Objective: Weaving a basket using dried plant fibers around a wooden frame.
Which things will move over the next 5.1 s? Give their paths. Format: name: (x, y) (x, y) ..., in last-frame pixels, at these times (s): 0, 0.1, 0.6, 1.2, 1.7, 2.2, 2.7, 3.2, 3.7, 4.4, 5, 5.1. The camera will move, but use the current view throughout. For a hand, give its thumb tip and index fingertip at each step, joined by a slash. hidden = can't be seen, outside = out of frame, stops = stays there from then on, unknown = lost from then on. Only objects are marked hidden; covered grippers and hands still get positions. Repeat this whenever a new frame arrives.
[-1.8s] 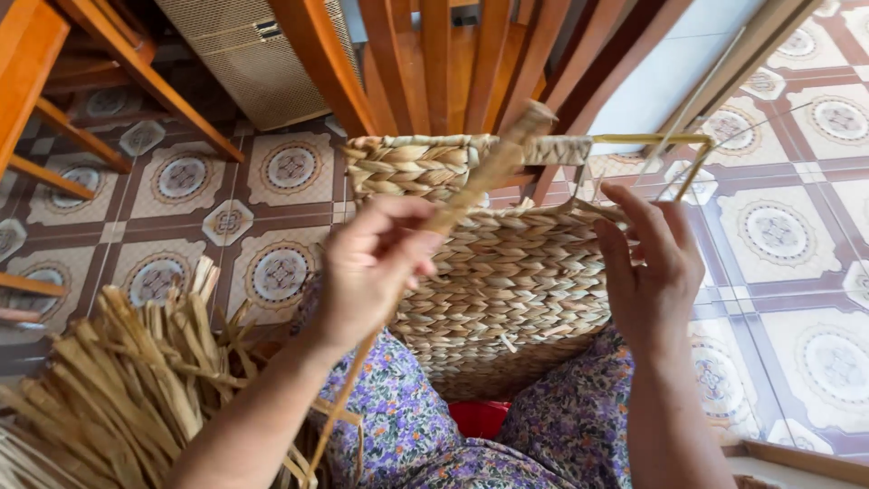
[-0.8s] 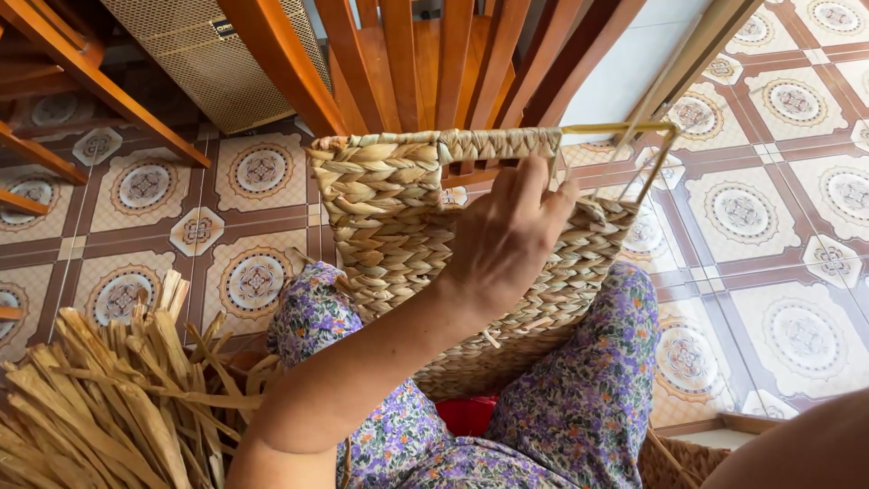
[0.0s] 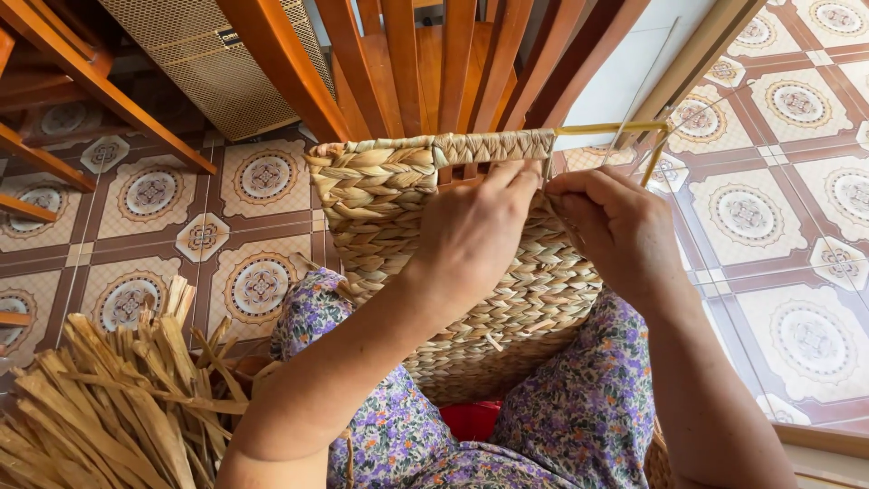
dried fiber strand: (559, 211) (562, 214) (495, 226) (557, 228) (590, 228) (624, 234) (630, 216) (594, 241) (593, 233) (683, 199) (678, 183) (658, 159)
left hand: (509, 188)/(515, 175) (505, 188)/(508, 185) (455, 245)/(446, 243) (587, 311)/(584, 297) (560, 225)/(588, 213) (542, 213)/(575, 207) (582, 194)/(583, 191) (579, 201)/(589, 193) (581, 186)/(573, 175) (583, 195)/(577, 188) (577, 195)/(578, 185) (588, 191)/(581, 186)
right hand: (563, 199)/(556, 186) (575, 206)/(578, 191) (576, 211)/(573, 198) (572, 260)/(584, 228) (608, 243)/(613, 230) (606, 233)/(597, 204) (594, 233)/(599, 220) (611, 216)/(630, 217) (628, 213)/(650, 215) (634, 221)/(634, 210) (690, 202)/(685, 200) (681, 220)/(673, 217)

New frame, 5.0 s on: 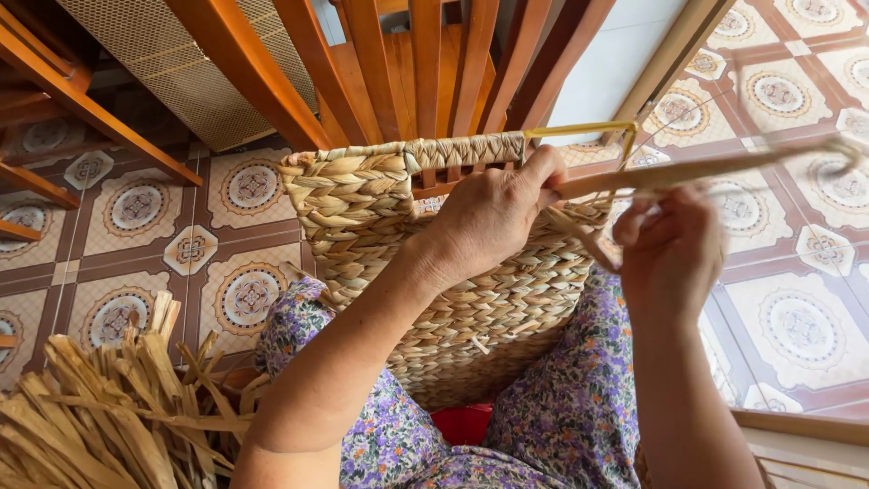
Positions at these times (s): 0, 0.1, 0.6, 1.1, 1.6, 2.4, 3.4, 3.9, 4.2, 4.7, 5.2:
dried fiber strand: (652, 175) (631, 152) (592, 223) (591, 231) (607, 207) (603, 206) (582, 204) stops
left hand: (554, 191)/(554, 181) (564, 187)/(557, 182) (581, 190)/(583, 181) (583, 195)/(571, 179) (572, 208)/(579, 192) (600, 184)/(596, 178) (493, 213)/(505, 190) (525, 204)/(494, 211) (515, 215)/(492, 216) (511, 222)/(495, 205) (188, 359)/(148, 358)
right hand: (664, 194)/(659, 192) (657, 213)/(649, 209) (632, 216)/(634, 208) (596, 247)/(618, 221) (629, 212)/(626, 188) (622, 196)/(628, 190) (619, 192)/(625, 192) (621, 193)/(627, 194) (618, 194)/(625, 195) (624, 195)/(628, 196) (626, 197)/(630, 200)

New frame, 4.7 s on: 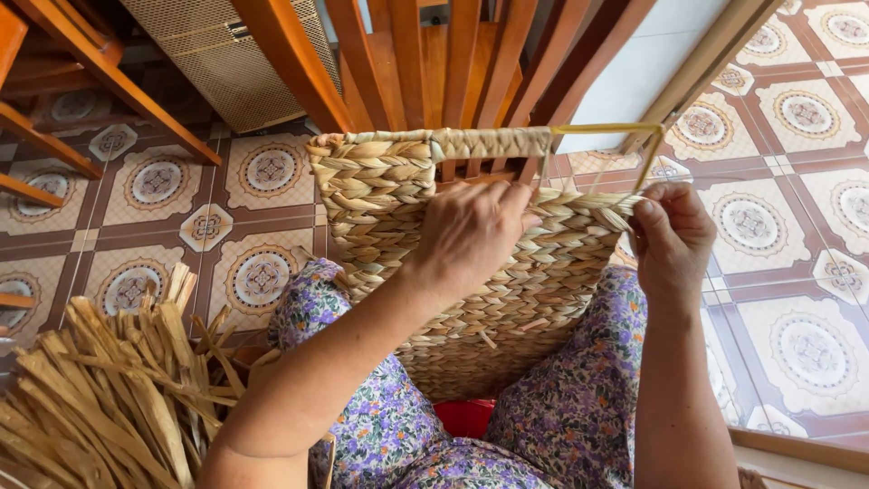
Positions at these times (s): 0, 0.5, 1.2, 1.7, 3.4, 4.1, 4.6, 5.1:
bundle of dried fibers: (122, 399) (107, 391) (143, 388) (171, 397) (123, 399) (108, 403) (120, 376) (139, 369)
left hand: (533, 218)/(518, 200) (194, 333)/(155, 328) (30, 253)/(64, 248) (177, 226)/(194, 223) (179, 249)/(95, 147) (271, 486)/(261, 452) (168, 323)/(139, 311) (99, 256)/(118, 246)

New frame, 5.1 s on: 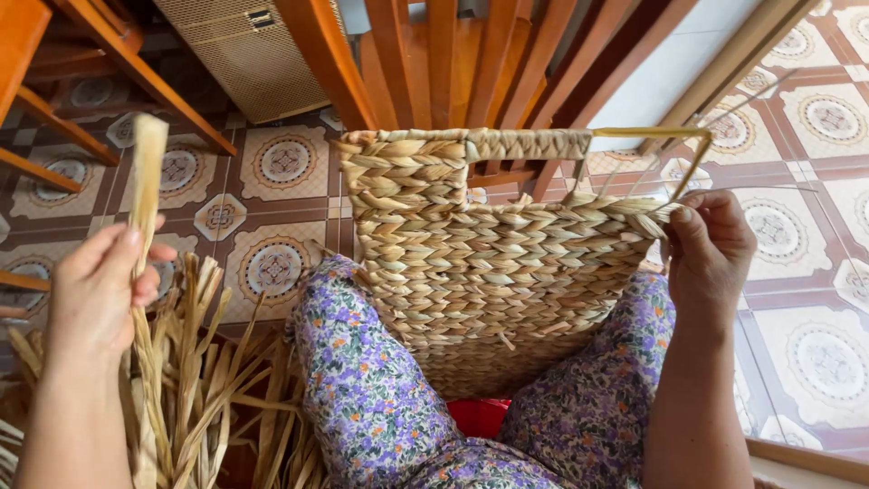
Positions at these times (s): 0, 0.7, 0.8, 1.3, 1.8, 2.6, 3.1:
dried fiber strand: (140, 258) (506, 259) (505, 271) (806, 261) (737, 225) (668, 210) (695, 257)
left hand: (138, 239)/(156, 230) (614, 248)/(605, 236) (631, 259)/(624, 242) (655, 211)/(660, 195) (657, 210)/(660, 196) (655, 202)/(648, 202) (665, 206)/(656, 202)
right hand: (684, 208)/(688, 211) (717, 253)/(730, 223) (727, 250)/(738, 217) outside/(868, 248) (752, 229)/(767, 207) (668, 221)/(684, 210) (707, 261)/(708, 254)

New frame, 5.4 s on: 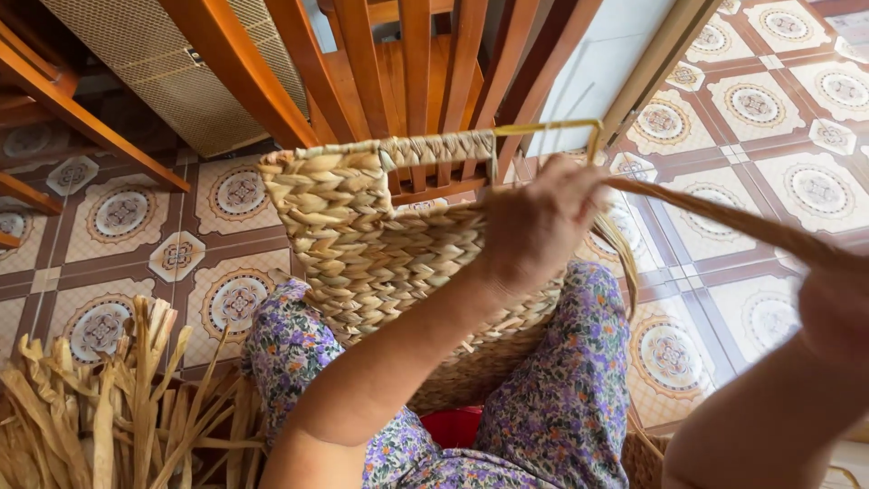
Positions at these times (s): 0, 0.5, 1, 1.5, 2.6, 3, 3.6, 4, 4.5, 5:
dried fiber strand: (713, 211) (580, 258) (584, 265) (576, 276) (505, 296) (499, 315) (505, 334) (507, 347) (515, 313) (402, 318)
left hand: (611, 196)/(597, 177) (596, 188)/(593, 177) (587, 186)/(579, 164) (595, 174)/(581, 158) (411, 402)/(401, 426) (310, 407)/(315, 395) (588, 203)/(586, 198) (527, 220)/(558, 202) (480, 229)/(465, 221) (522, 224)/(531, 213)
right hand: (867, 196)/(856, 179) (617, 199)/(607, 180) (590, 195)/(588, 176) (592, 207)/(575, 172) (589, 205)/(585, 195) (588, 172)/(583, 165) (587, 163)/(591, 155) (567, 184)/(561, 169) (570, 178)/(577, 181) (608, 195)/(595, 186)

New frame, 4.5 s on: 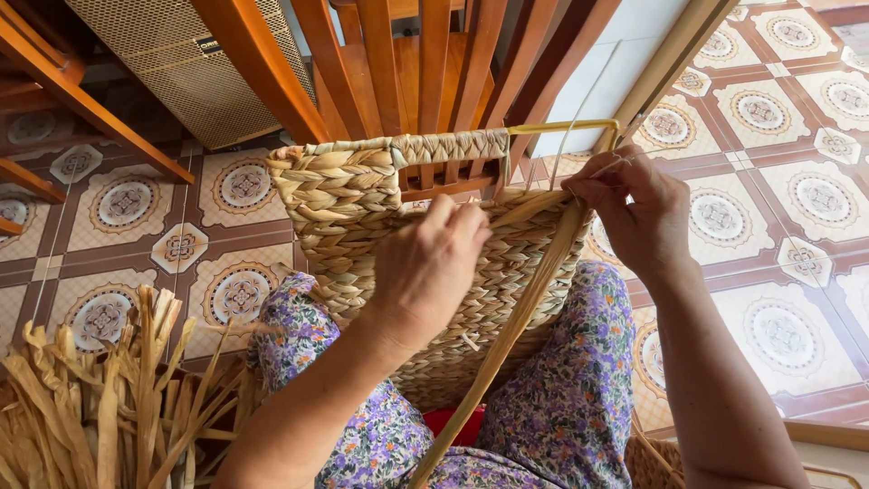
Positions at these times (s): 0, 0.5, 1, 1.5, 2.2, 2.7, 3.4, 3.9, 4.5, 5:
dried fiber strand: (523, 312) (409, 316) (533, 286) (557, 299) (401, 252) (430, 222) (422, 183) (438, 205) (384, 170) (506, 119)
left hand: (488, 227)/(473, 219) (532, 223)/(541, 212) (548, 182)/(566, 165) (582, 258)/(593, 198) (496, 229)/(476, 205) (460, 182)/(478, 222) (531, 196)/(525, 181) (456, 235)/(432, 189) (490, 200)/(448, 189) (503, 216)/(481, 170)
right hand: (581, 178)/(588, 181) (620, 195)/(608, 186) (578, 173)/(583, 169) (570, 168)/(565, 166) (565, 162)/(578, 167) (537, 204)/(536, 177) (540, 174)/(533, 168) (538, 165)/(543, 164) (509, 191)/(512, 173) (535, 163)/(555, 156)

